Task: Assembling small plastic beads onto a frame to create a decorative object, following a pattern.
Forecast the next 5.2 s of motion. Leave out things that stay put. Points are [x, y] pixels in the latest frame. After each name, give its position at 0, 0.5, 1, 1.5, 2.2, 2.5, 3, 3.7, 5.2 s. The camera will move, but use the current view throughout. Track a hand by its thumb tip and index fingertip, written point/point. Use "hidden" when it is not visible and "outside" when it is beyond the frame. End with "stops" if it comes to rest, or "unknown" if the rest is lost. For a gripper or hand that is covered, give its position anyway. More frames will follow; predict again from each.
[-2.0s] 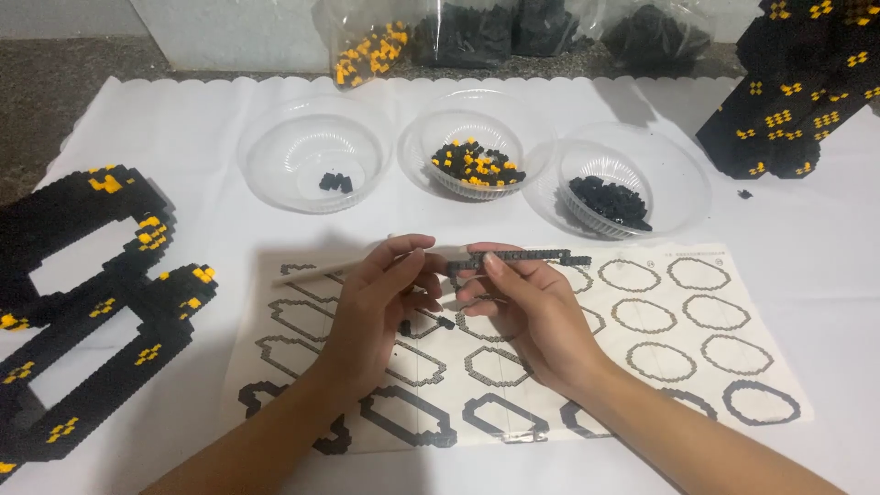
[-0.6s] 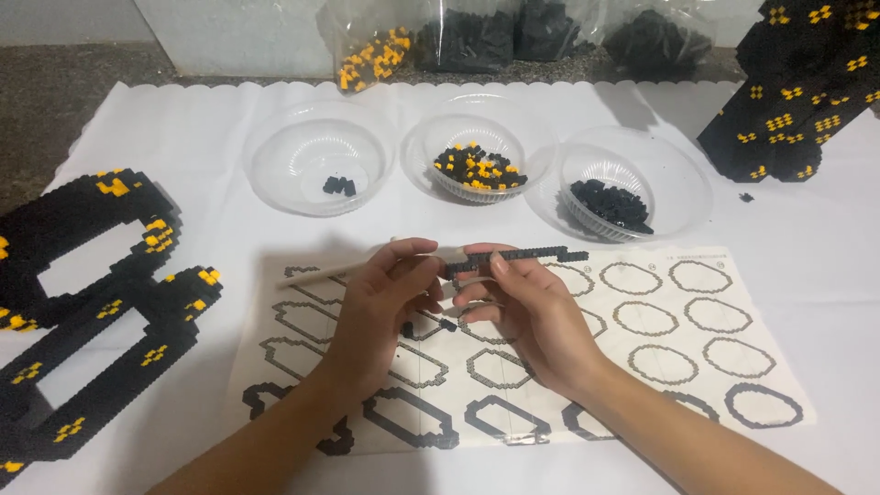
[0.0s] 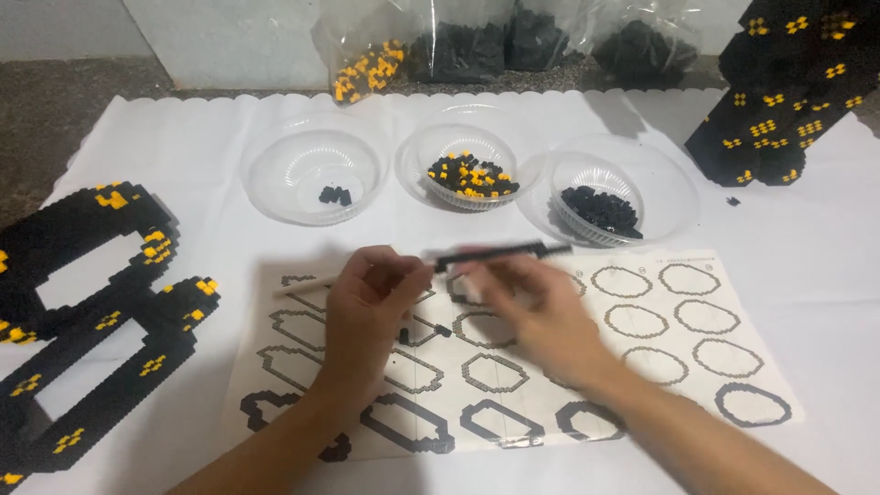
long black bead strip: [500, 252] [488, 235] [503, 246] [565, 251] [532, 272] [528, 276] [527, 274] [530, 287] [533, 303]
left hand: [427, 272]/[414, 261] [419, 267]/[400, 265] [429, 275]/[411, 274] [460, 311]/[467, 297] [455, 287]/[458, 273] [447, 283]/[447, 265] [451, 286]/[449, 275] stops
right hand: [460, 280]/[457, 264] [608, 225]/[589, 216] [534, 274]/[502, 216] [511, 235]/[489, 227] [484, 272]/[471, 263] [486, 275]/[476, 261] [481, 278]/[470, 268] [470, 280]/[463, 275] [480, 298]/[477, 287]

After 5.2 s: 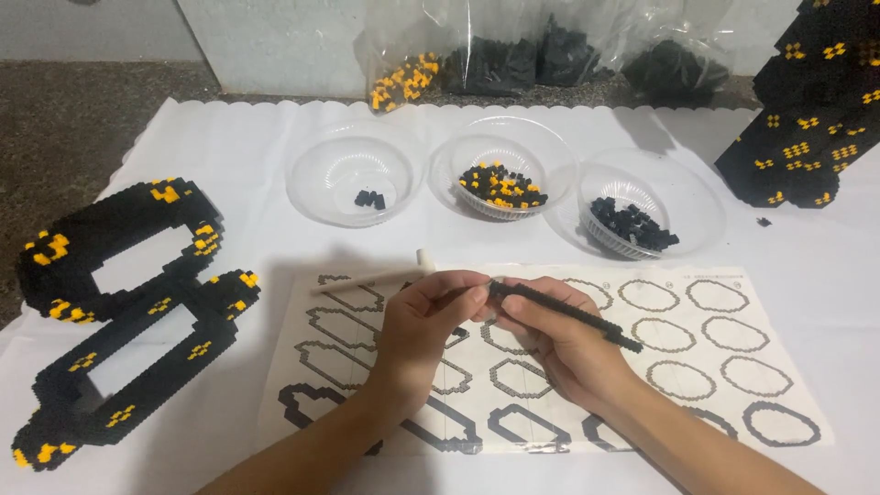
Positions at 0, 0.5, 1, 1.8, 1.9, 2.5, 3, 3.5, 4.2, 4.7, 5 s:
long black bead strip: [564, 309] [570, 288] [630, 244] [580, 270] [582, 270] [606, 281] [608, 281] [616, 279] [627, 279] [602, 267] [549, 267]
small white plastic hammer: [371, 279] [371, 279] [371, 279] [404, 279] [414, 276] [444, 268] stops
small black bead: hidden hidden [581, 322] [533, 341] [532, 341] hidden hidden [494, 360] stops
left hand: [482, 293]/[486, 283] [487, 295]/[483, 288] [473, 390]/[475, 273] [507, 360]/[481, 282] [515, 362]/[492, 278] [525, 324]/[525, 333] [524, 328]/[497, 342] [549, 246]/[508, 273] [641, 223]/[634, 238] [458, 245]/[453, 240] [429, 276]/[428, 270]
right hand: [511, 302]/[508, 292] [513, 295]/[489, 302] [564, 246]/[556, 244] [532, 272]/[503, 275] [536, 272]/[500, 275] [557, 270]/[526, 262] [564, 267]/[548, 280] [568, 265]/[556, 270] [566, 269]/[564, 301] [556, 257]/[532, 270] [495, 282]/[492, 279]

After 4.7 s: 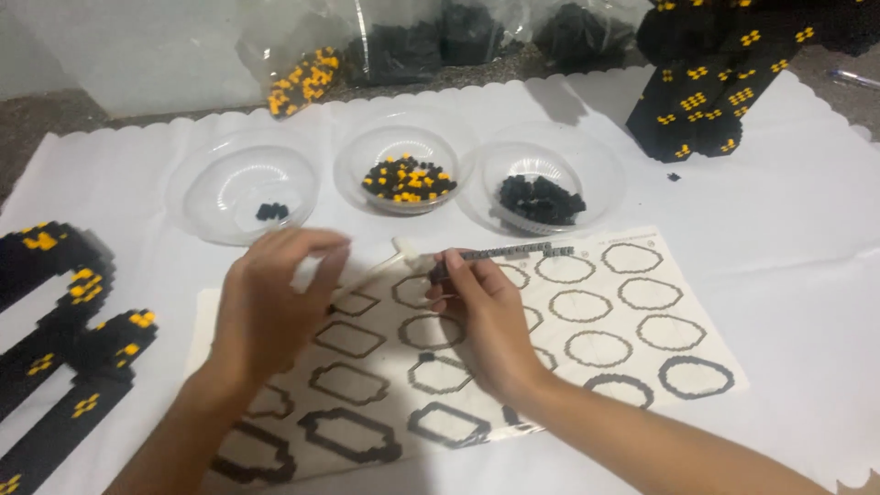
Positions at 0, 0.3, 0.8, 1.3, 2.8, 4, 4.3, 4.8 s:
long black bead strip: [500, 252] [449, 259] [448, 267] [449, 280] [458, 267] [442, 268] stops
left hand: [346, 252]/[343, 247] [334, 286]/[335, 279] [333, 284]/[330, 275] [378, 310]/[381, 295] [368, 339]/[369, 318] [374, 309]/[374, 289] stops
right hand: [450, 249]/[434, 264] [394, 284]/[397, 279] [395, 293]/[396, 287] [387, 301]/[381, 300] [417, 263]/[404, 281] [397, 273]/[397, 284] stops

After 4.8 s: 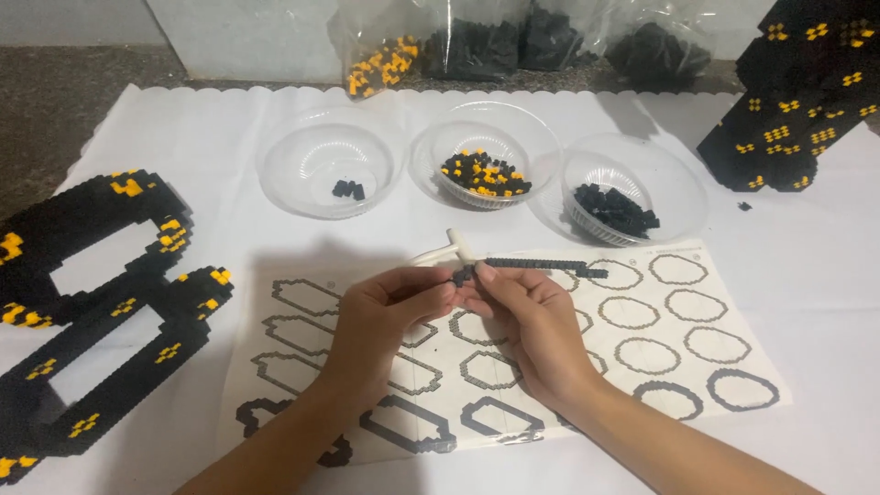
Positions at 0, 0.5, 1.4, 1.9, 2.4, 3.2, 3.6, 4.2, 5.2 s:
long black bead strip: [531, 264] [532, 264] [534, 272] [531, 268] [528, 260] [527, 260] [504, 224] [503, 224] [511, 236]
left hand: [454, 294]/[447, 277] [456, 292]/[449, 276] [452, 288]/[449, 277] [454, 296]/[451, 280] [456, 303]/[448, 280] [446, 289]/[432, 259] [431, 273]/[419, 247] [432, 274]/[422, 248] [440, 277]/[429, 254]
right hand: [483, 263]/[469, 275] [481, 268]/[473, 278] [478, 268]/[464, 282] [486, 272]/[473, 283] [488, 264]/[468, 278] [456, 282]/[458, 265] [613, 211]/[602, 203] [626, 210]/[622, 192] [605, 232]/[597, 221]

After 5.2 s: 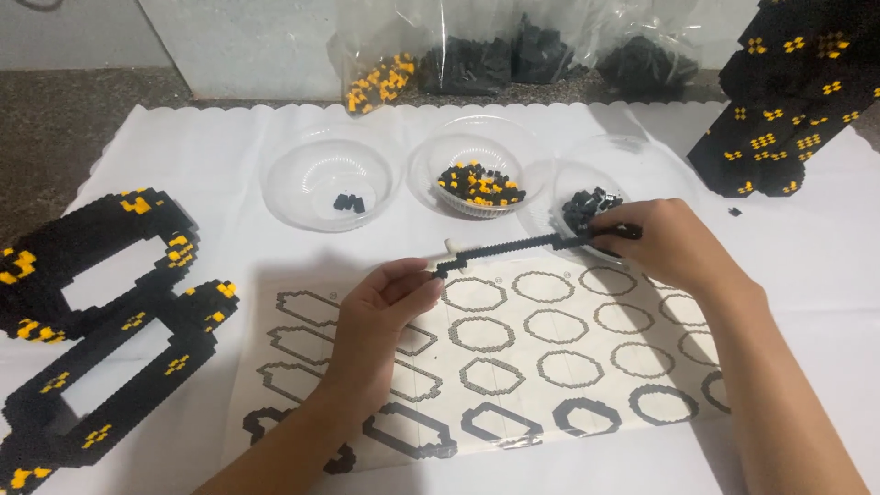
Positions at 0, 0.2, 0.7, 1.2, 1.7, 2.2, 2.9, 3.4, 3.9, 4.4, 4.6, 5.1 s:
long black bead strip: [506, 247] [508, 249] [507, 247] [518, 254] [519, 286] [527, 276] stops
left hand: [438, 288]/[427, 266] [439, 289]/[428, 267] [438, 290]/[427, 267] [442, 299]/[438, 270] [454, 313]/[448, 283] [441, 298]/[435, 279] [429, 289]/[425, 272] [425, 285]/[426, 271] [437, 291]/[437, 277] [441, 299]/[445, 285] stops
right hand: [597, 241]/[590, 231] [604, 243]/[591, 235] [616, 203]/[594, 195] [465, 313]/[449, 287] [469, 287]/[449, 278] [476, 277]/[458, 285] [474, 285]/[465, 293] [477, 282]/[458, 287] [486, 275]/[457, 280] [485, 272]/[459, 286] [484, 275]/[460, 282] [484, 275]/[457, 276]

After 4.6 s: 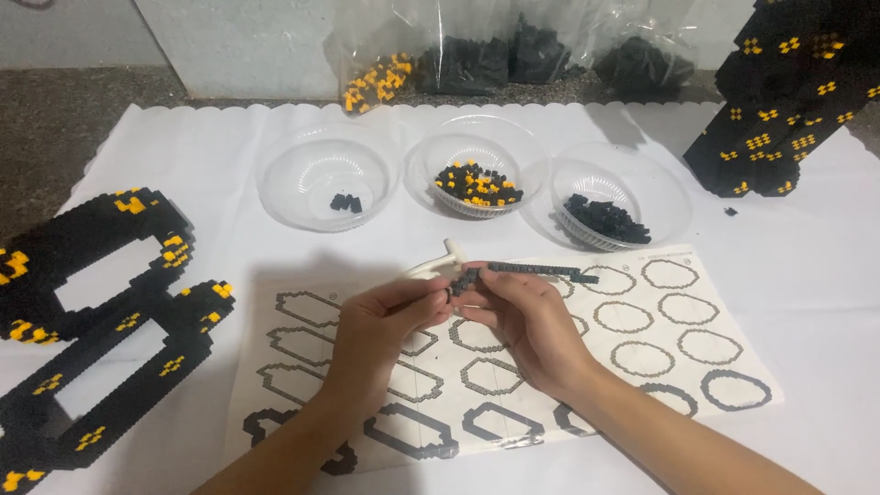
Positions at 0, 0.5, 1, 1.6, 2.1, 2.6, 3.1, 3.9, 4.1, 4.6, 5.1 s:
left hand: [443, 298]/[443, 280] [443, 297]/[447, 281] [439, 298]/[445, 288] [441, 295]/[444, 283] [440, 295]/[445, 287] [438, 297]/[445, 293] [443, 301]/[444, 288] [446, 303]/[435, 294] [440, 298]/[435, 276] [459, 313]/[435, 273] [455, 309]/[438, 280]

